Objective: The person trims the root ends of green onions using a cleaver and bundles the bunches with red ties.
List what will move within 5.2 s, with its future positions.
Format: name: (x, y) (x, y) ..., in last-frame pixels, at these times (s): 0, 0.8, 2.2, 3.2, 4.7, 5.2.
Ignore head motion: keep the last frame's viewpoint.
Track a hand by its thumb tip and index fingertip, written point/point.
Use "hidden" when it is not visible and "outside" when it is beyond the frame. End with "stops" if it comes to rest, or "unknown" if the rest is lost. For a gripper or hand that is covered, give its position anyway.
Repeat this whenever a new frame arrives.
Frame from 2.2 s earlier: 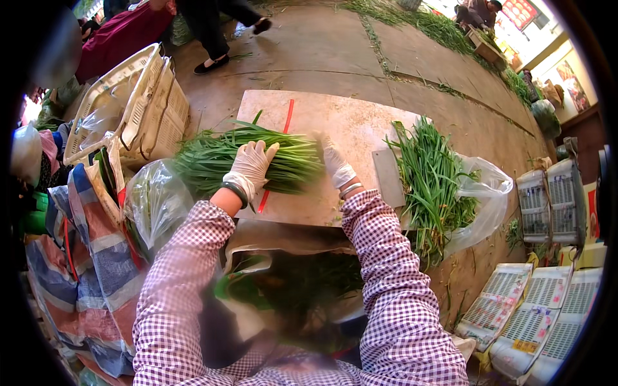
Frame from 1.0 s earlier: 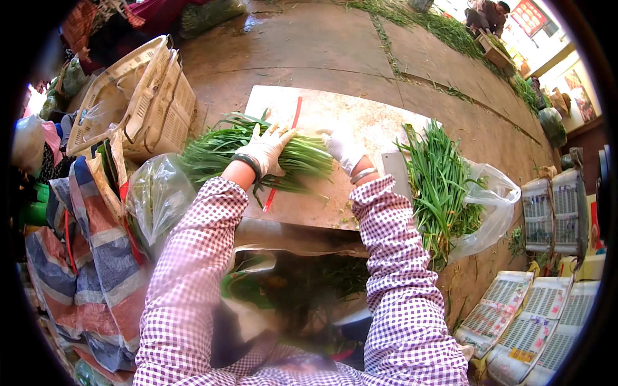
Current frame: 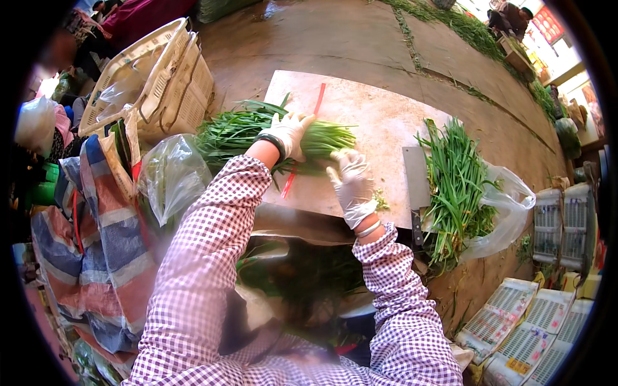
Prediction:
large untrimmed bunch of green onions: (454, 191) (454, 191) (454, 191) (454, 191) (454, 184) (467, 194)
left hand: (302, 160)/(313, 116) (301, 162)/(312, 119) (305, 151)/(312, 126) (301, 160)/(310, 118) (447, 214)/(433, 210) (446, 208)/(442, 211)
right hand: (331, 171)/(337, 151) (361, 138)/(371, 129) (337, 135)/(339, 128) (376, 184)/(377, 183) (439, 221)/(429, 216) (459, 236)/(451, 234)

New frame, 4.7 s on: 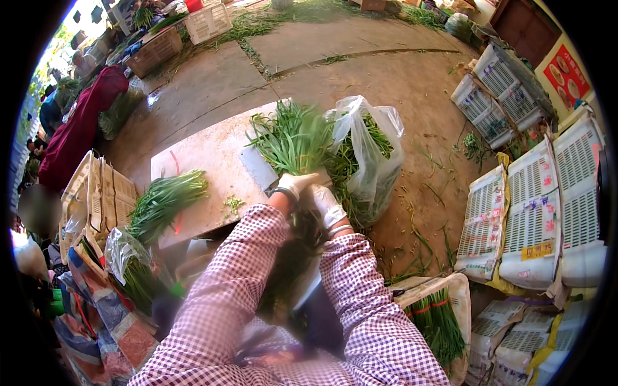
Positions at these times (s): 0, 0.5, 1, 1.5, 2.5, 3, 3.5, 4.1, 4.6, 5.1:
large untrimmed bunch of green onions: (299, 150) (287, 150) (259, 169) (242, 175) (246, 195) (247, 196) (246, 194) (237, 172) (244, 175) (239, 185)
left hand: (314, 175)/(304, 181) (280, 173)/(283, 177) (250, 200)/(258, 202) (233, 216)/(237, 219) (238, 237)/(246, 235) (243, 238)/(251, 235) (246, 237)/(254, 235) (237, 207)/(250, 206) (237, 211)/(242, 213) (242, 234)/(253, 237)
right hand: (311, 185)/(304, 187) (319, 185)/(315, 188) (274, 194)/(268, 191) (372, 160)/(371, 145) (278, 217)/(280, 221) (264, 223)/(261, 223) (265, 227)/(259, 224) (278, 201)/(274, 202) (289, 186)/(283, 180) (246, 264)/(249, 255)

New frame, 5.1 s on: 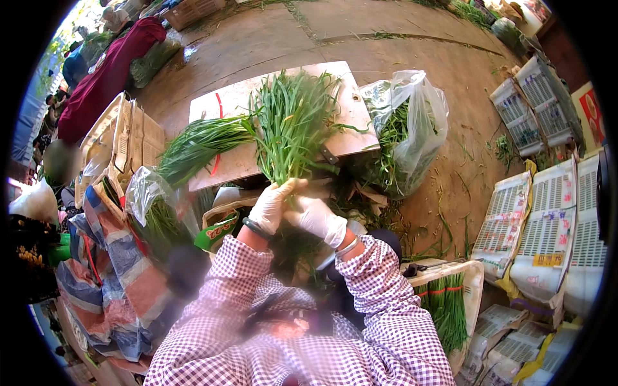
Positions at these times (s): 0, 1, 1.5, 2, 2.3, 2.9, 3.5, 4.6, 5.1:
large untrimmed bunch of green onions: (293, 130) (291, 125) (293, 129) (295, 129) (291, 130) (296, 117) (289, 123) (292, 119) (291, 118)
small handful of green onions: hidden hidden hidden hidden hidden (255, 154) (268, 148) (273, 145) (262, 149)
left hand: (289, 180)/(298, 185) (293, 163)/(297, 165) (308, 173)/(304, 178) (303, 183)/(304, 182) (284, 186)/(287, 185) (255, 188)/(262, 182) (281, 169)/(288, 170) (282, 159)/(286, 166) (269, 168)/(273, 173)
right hand: (287, 213)/(290, 204) (309, 177)/(308, 180) (304, 195)/(303, 197) (297, 215)/(302, 211) (306, 253)/(309, 249) (288, 169)/(295, 168) (303, 167)/(307, 157) (285, 187)/(286, 176) (294, 251)/(293, 246)

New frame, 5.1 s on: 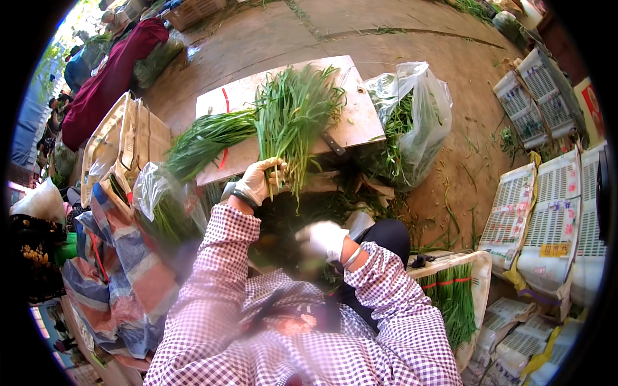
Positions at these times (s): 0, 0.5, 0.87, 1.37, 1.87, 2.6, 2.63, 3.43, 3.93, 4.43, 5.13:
large untrimmed bunch of green onions: (297, 116) (297, 116) (297, 116) (297, 116) (297, 116) (299, 117) (298, 116) (304, 114) (324, 83) (240, 128) (267, 146)
small handful of green onions: (271, 140) (299, 168) (254, 168) (183, 162) (212, 143) hidden hidden hidden hidden hidden hidden
left hand: (278, 159)/(282, 163) (310, 216)/(317, 215) (286, 195)/(289, 185) (167, 156)/(165, 151) (182, 159)/(177, 157) (291, 135)/(279, 143) (293, 134)/(283, 143) (309, 137)/(298, 124) (303, 134)/(306, 120) (299, 133)/(307, 132) (299, 159)/(281, 120)
right hand: (304, 242)/(302, 237) (299, 185)/(294, 182) (270, 195)/(269, 168) (236, 157)/(239, 156) (244, 111)/(249, 111) (309, 141)/(320, 144) (306, 141)/(319, 143) (306, 150)/(305, 141) (314, 139)/(316, 124) (294, 137)/(287, 118) (320, 125)/(318, 105)

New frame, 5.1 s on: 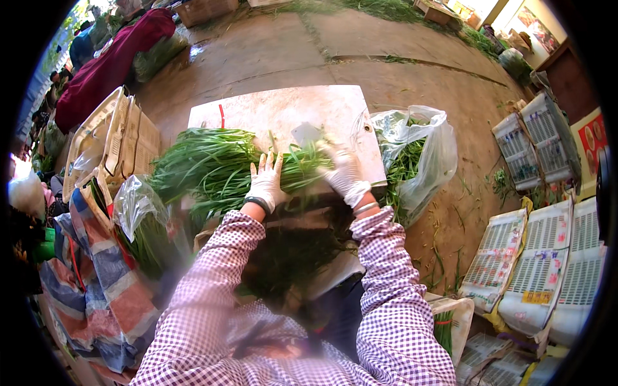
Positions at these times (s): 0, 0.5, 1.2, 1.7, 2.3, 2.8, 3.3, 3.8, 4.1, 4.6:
large untrimmed bunch of green onions: (259, 179) (253, 187) (255, 195) (225, 183) (293, 112) (300, 105) (305, 124) (346, 153) (352, 190) (357, 239)
left hand: (292, 196)/(278, 152) (290, 189)/(281, 173) (270, 210)/(287, 204) (277, 208)/(270, 191) (288, 140)/(291, 135) (303, 128)/(298, 105) (262, 197)/(235, 153) (248, 220)/(261, 211) (210, 248)/(255, 232) (248, 306)/(278, 279)
right hand: (320, 165)/(321, 143) (294, 194)/(284, 157) (286, 191)/(285, 184) (279, 228)/(276, 194) (290, 156)/(289, 145) (270, 112)/(271, 102) (302, 107)/(296, 99) (374, 106)/(368, 105) (435, 150)/(423, 154) (434, 207)/(425, 203)

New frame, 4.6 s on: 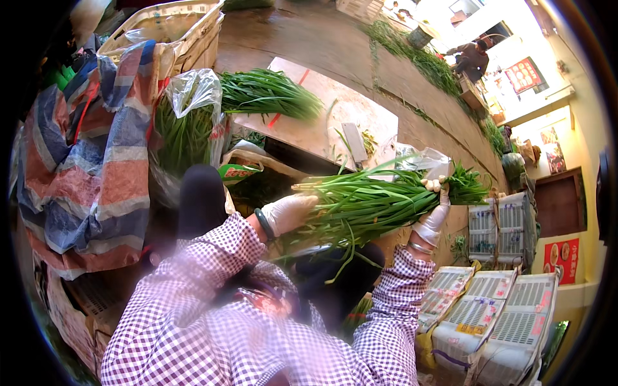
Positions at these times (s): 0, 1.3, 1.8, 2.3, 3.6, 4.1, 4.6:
large untrimmed bunch of green onions: (381, 201) (397, 220) (404, 224) (389, 217) (392, 214) (402, 216) (394, 212)
left hand: (315, 200)/(332, 197) (318, 223)/(319, 222) (284, 210)/(285, 212) (320, 221)/(338, 218) (318, 219)/(317, 218) (311, 230)/(308, 213) (316, 223)/(316, 219)
right hand: (446, 184)/(442, 181) (446, 202)/(437, 202) (463, 208)/(455, 207) (447, 205)/(442, 202) (446, 196)/(437, 197) (460, 207)/(453, 207) (451, 202)/(442, 204)

